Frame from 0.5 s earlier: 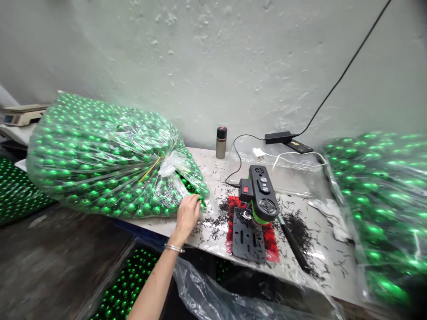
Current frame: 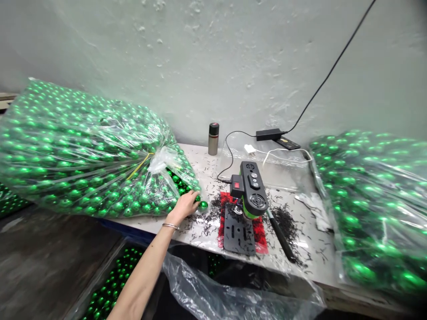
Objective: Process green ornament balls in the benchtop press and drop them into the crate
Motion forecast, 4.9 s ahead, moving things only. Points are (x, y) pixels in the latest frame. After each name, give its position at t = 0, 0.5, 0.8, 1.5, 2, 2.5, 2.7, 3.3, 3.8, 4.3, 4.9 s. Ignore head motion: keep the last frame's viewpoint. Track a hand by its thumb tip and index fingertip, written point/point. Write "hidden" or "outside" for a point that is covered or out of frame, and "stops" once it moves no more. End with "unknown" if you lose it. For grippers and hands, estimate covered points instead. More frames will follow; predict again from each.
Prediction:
press lever with black grip: (283, 242) (283, 242) (283, 242) (283, 242) (283, 242) (283, 242) (283, 242) (269, 259) (265, 256) (285, 252) (278, 255)
green ornament ball: (197, 199) (216, 234) (230, 261) (236, 264) (228, 231) (238, 226) (239, 228) (240, 228) (240, 227) (239, 249) hidden
left hand: (197, 201)/(200, 195) (214, 229)/(222, 228) (230, 246)/(232, 270) (243, 279)/(244, 255) (228, 229)/(230, 227) (240, 230)/(239, 220) (241, 232)/(239, 221) (243, 233)/(240, 222) (244, 233)/(242, 223) (242, 256)/(236, 232) (204, 203)/(203, 197)

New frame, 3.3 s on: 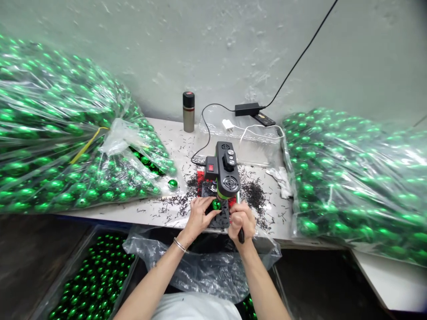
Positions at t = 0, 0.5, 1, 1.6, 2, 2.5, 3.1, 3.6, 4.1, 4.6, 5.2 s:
press lever with black grip: (240, 232) (237, 230) (256, 226) (250, 229) (251, 228) (250, 229) (239, 232) (256, 222) (252, 226) stops
green ornament ball: (216, 204) (216, 204) (214, 224) hidden hidden hidden hidden hidden hidden hidden hidden
green ornament ball: (173, 184) (173, 184) (173, 184) (174, 183) (197, 199) (216, 205) (216, 205) (212, 208) (189, 263) hidden hidden
green ornament ball: hidden hidden hidden hidden hidden hidden hidden hidden hidden (165, 173) (213, 205)
left hand: (219, 209)/(217, 199) (219, 209)/(218, 200) (217, 230)/(212, 209) (179, 185)/(178, 178) (200, 198)/(199, 192) (216, 209)/(216, 199) (220, 209)/(218, 199) (218, 213)/(217, 201) (170, 183)/(178, 181) (177, 173)/(175, 171) (214, 206)/(212, 197)
right hand: (235, 218)/(229, 222) (234, 219)/(228, 222) (247, 201)/(240, 216) (243, 206)/(237, 221) (244, 205)/(237, 220) (243, 206)/(237, 221) (237, 218)/(229, 221) (246, 202)/(237, 213) (246, 204)/(236, 215) (244, 205)/(235, 216) (243, 206)/(233, 218)

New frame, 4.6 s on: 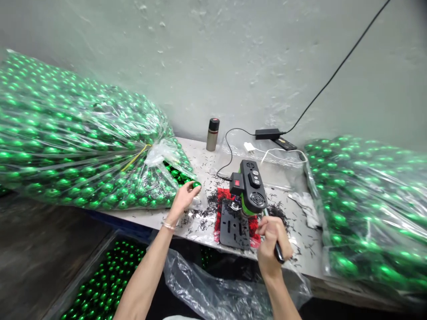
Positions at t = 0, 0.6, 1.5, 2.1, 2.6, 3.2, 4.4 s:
press lever with black grip: (277, 249) (276, 250) (263, 255) (282, 243) (277, 249) (275, 249) (272, 253)
green ornament ball: (195, 186) (236, 222) (240, 222) (238, 226) (213, 290) hidden hidden
green ornament ball: hidden hidden hidden hidden hidden (193, 188) (236, 224)
left hand: (201, 188)/(199, 185) (234, 225)/(232, 215) (239, 228)/(237, 217) (238, 231)/(236, 220) (190, 193)/(195, 190) (197, 189)/(197, 185) (238, 228)/(236, 218)
right hand: (270, 225)/(260, 235) (268, 226)/(258, 236) (260, 238)/(252, 241) (274, 222)/(265, 235) (272, 224)/(261, 235) (270, 226)/(259, 234) (266, 230)/(256, 239)

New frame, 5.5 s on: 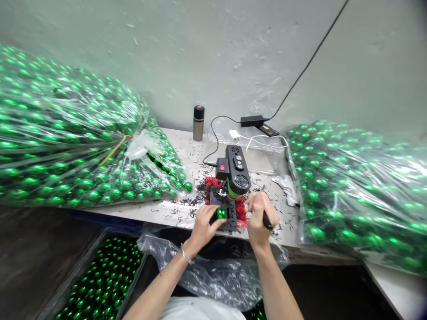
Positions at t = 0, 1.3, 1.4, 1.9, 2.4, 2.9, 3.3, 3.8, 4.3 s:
press lever with black grip: (266, 219) (255, 226) (256, 226) (255, 227) (259, 224) (262, 221) (258, 226) (248, 231) (246, 230)
green ornament ball: (188, 187) (186, 181) (185, 180) (210, 201) (210, 200) (222, 206) stops
left hand: (224, 220)/(221, 209) (192, 183)/(189, 175) (189, 181)/(188, 175) (208, 199)/(209, 198) (214, 201)/(211, 197) (223, 210)/(223, 201) (226, 211)/(224, 202) stops
right hand: (256, 199)/(249, 213) (251, 206)/(243, 218) (251, 206)/(243, 218) (251, 207)/(242, 218) (252, 203)/(247, 217) (254, 200)/(249, 214) (252, 206)/(245, 218) (245, 217)/(238, 221) (244, 217)/(237, 222)

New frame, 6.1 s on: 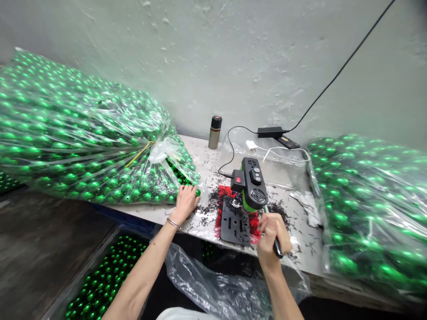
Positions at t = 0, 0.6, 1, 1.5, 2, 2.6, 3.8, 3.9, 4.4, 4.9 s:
press lever with black grip: (276, 245) (279, 242) (277, 243) (264, 248) (262, 249) (281, 238) (278, 243) (279, 241) (279, 243) (275, 248)
green ornament ball: (197, 192) (223, 213) (235, 219) (236, 220) (237, 220) (235, 222) hidden hidden hidden hidden
green ornament ball: hidden (194, 192) (194, 192) (194, 192) (194, 192) (194, 192) (220, 213) (224, 214) (233, 215) (237, 219)
left hand: (199, 195)/(200, 190) (226, 215)/(224, 210) (237, 224)/(236, 214) (239, 225)/(237, 215) (239, 225)/(238, 215) (238, 231)/(237, 219) (220, 208)/(222, 209) (224, 209)/(224, 209) (236, 221)/(234, 209) (240, 225)/(237, 215)
right hand: (268, 221)/(261, 234) (272, 219)/(262, 230) (271, 220)/(262, 232) (261, 231)/(253, 237) (260, 233)/(251, 236) (273, 218)/(264, 232) (271, 219)/(264, 234) (272, 218)/(265, 233) (271, 219)/(264, 233) (267, 224)/(260, 236)

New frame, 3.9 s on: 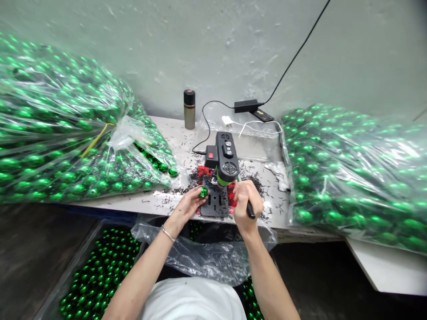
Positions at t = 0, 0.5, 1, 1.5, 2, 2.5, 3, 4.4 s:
press lever with black grip: (249, 208) (249, 209) (246, 214) (238, 218) (240, 216) (247, 209) (246, 210) (244, 213)
green ornament ball: (204, 192) (213, 192) (216, 195) (216, 196) (216, 197) (200, 243) hidden hidden
green ornament ball: (173, 172) (173, 172) (173, 172) (173, 172) (173, 172) (173, 172) (177, 168) (216, 195)
left hand: (203, 188)/(203, 188) (216, 197)/(214, 187) (220, 200)/(217, 191) (220, 201)/(217, 191) (219, 200)/(217, 190) (199, 229)/(202, 222) (181, 171)/(177, 170) (218, 200)/(217, 191)
right hand: (243, 188)/(236, 203) (242, 189)/(236, 203) (239, 195)/(233, 206) (236, 204)/(228, 209) (237, 198)/(231, 208) (241, 189)/(235, 204) (240, 191)/(235, 206) (239, 194)/(233, 207)

